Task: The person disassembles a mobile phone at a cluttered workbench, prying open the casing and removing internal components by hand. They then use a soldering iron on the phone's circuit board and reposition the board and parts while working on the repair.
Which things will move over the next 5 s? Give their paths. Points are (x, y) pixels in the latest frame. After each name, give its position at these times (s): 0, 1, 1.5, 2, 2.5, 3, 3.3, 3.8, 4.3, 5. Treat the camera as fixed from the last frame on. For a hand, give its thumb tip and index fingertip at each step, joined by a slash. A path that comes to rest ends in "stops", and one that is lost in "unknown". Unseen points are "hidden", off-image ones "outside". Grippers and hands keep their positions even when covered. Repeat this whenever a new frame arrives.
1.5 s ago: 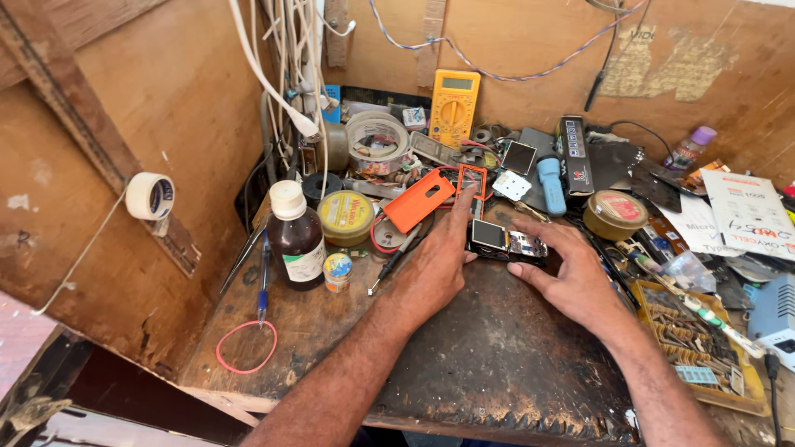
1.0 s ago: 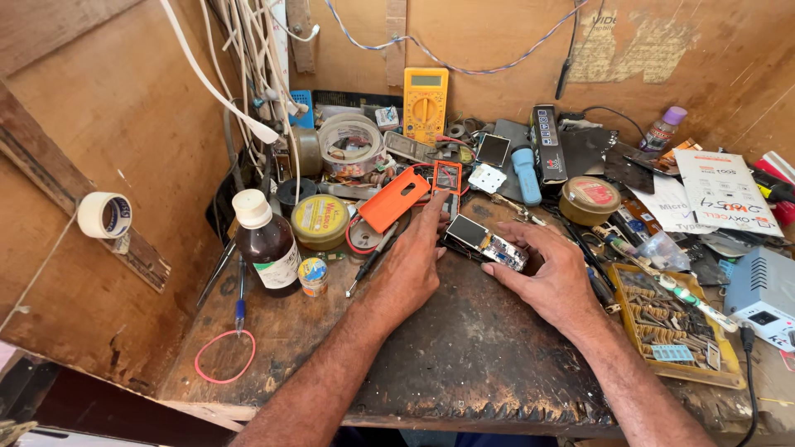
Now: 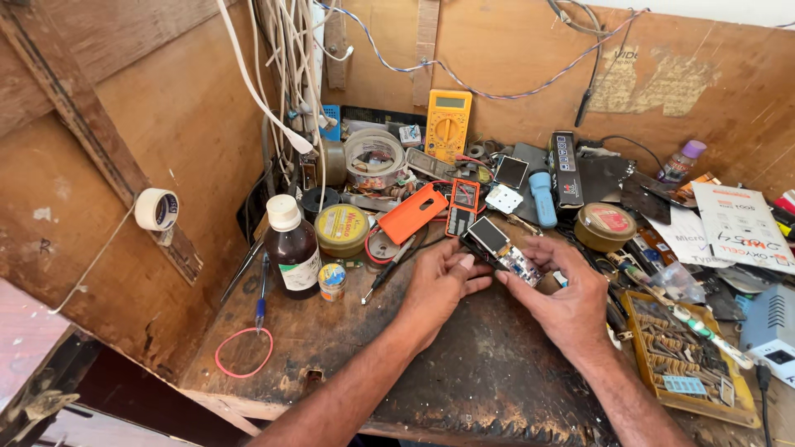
opened mobile phone with exposed screen and circuit board: (502, 251) (504, 257) (498, 262) (498, 268) (497, 270) (505, 271) (507, 273) (495, 266) (483, 266) (467, 263)
left hand: (469, 260)/(478, 239) (473, 254)/(480, 230) (468, 255)/(472, 235) (452, 266)/(454, 249) (453, 267)/(455, 245) (472, 276)/(469, 260) (487, 281)/(482, 266) (485, 271)/(486, 264) (467, 247)/(470, 238) (450, 286)/(435, 222)
right hand: (506, 276)/(530, 240) (496, 272)/(509, 243) (488, 287)/(506, 243) (491, 293)/(510, 244) (490, 295)/(510, 241) (493, 290)/(534, 245) (497, 291)/(553, 246) (485, 293)/(544, 244) (519, 283)/(527, 271) (466, 288)/(456, 253)

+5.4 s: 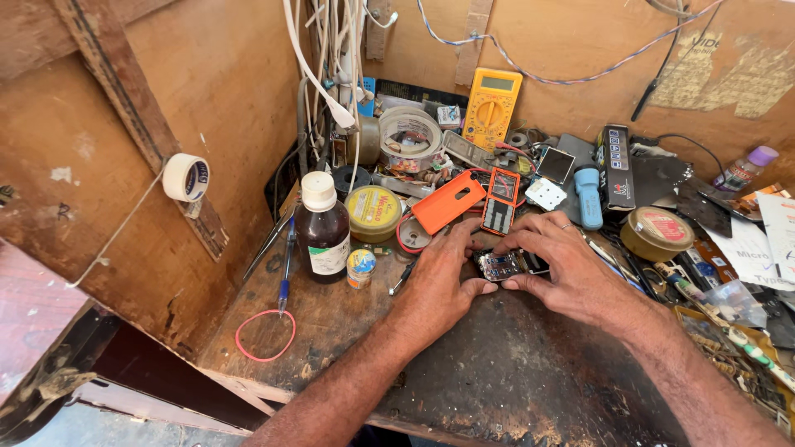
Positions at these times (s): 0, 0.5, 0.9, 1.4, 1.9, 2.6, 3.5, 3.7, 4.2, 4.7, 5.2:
opened mobile phone with exposed screen and circuit board: (512, 263) (508, 256) (508, 258) (509, 258) (508, 259) (507, 259) (534, 257) (539, 258) (537, 258) (543, 266) (541, 264)
left hand: (491, 289)/(480, 221) (478, 277)/(468, 209) (475, 277)/(465, 208) (476, 278)/(464, 205) (486, 282)/(470, 207) (485, 278)/(471, 217) (506, 282)/(486, 226) (516, 287)/(501, 235) (528, 273)/(535, 259) (532, 279)/(539, 256) (531, 272)/(539, 261)
right hand: (507, 292)/(501, 257) (506, 279)/(499, 244) (504, 282)/(495, 245) (502, 282)/(493, 247) (501, 281)/(493, 250) (510, 286)/(494, 259) (560, 255)/(567, 238) (560, 257)/(568, 233) (555, 256)/(561, 226) (574, 243)/(560, 235) (567, 247)/(555, 234)

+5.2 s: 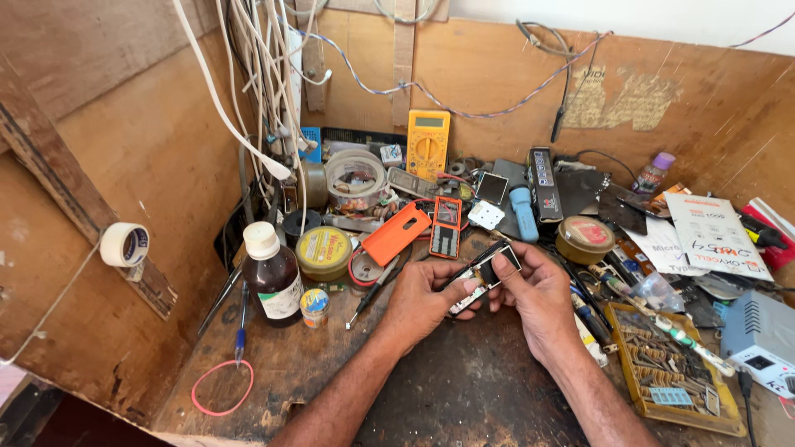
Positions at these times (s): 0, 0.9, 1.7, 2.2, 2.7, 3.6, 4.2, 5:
right hand: (500, 258)/(491, 247) (482, 270)/(509, 251) (481, 275)/(493, 266) (510, 252)/(513, 246) (493, 247)/(488, 248) (500, 250)/(490, 248) (502, 246)/(493, 246) (502, 244)/(498, 237)

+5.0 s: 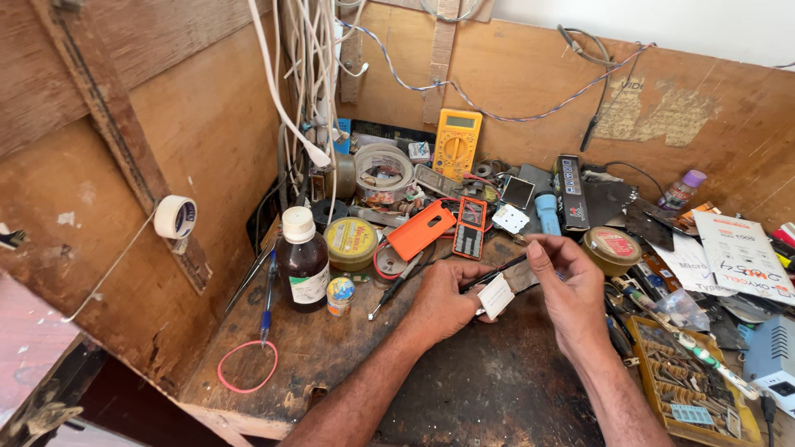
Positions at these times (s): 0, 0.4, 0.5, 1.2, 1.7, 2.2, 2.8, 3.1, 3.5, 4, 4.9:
right hand: (532, 249)/(527, 241) (541, 251)/(537, 240) (551, 249)/(546, 240) (544, 252)/(535, 248) (549, 252)/(537, 256) (550, 250)/(535, 253) (513, 288)/(528, 273) (519, 287)/(520, 284) (513, 266)/(514, 251) (507, 268)/(512, 257) (506, 267)/(514, 261)

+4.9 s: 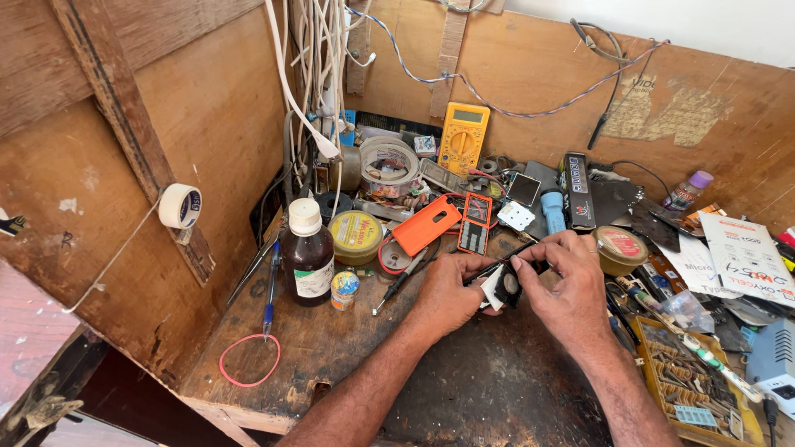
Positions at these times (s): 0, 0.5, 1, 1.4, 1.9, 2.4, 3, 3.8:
right hand: (516, 264)/(524, 259) (525, 256)/(535, 253) (527, 253)/(531, 237) (530, 251)/(530, 238) (525, 258)/(525, 239) (523, 260)/(526, 238) (520, 260)/(524, 240) (514, 259)/(521, 242)

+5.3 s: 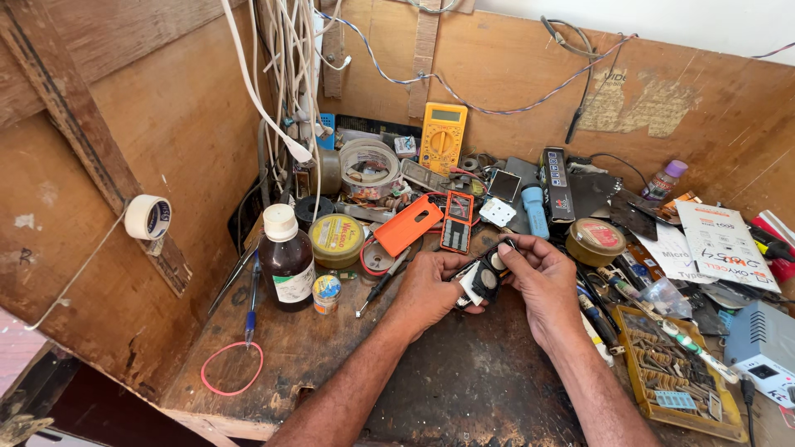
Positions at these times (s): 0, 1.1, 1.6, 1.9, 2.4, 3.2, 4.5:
opened mobile phone with exposed screen and circuit board: (483, 272) (476, 266) (482, 266) (487, 256) (488, 270) (496, 277) (501, 278)
left hand: (478, 284)/(489, 271) (473, 270)/(478, 265) (476, 273)/(480, 266) (480, 267)/(473, 251) (474, 298)/(471, 283) (465, 284)/(479, 242) (463, 298)/(504, 255)
right hand: (505, 248)/(502, 240) (491, 271)/(504, 250) (511, 247)/(530, 235) (505, 258)/(500, 251) (508, 270)/(503, 255) (516, 268)/(519, 261) (513, 283)/(519, 275)

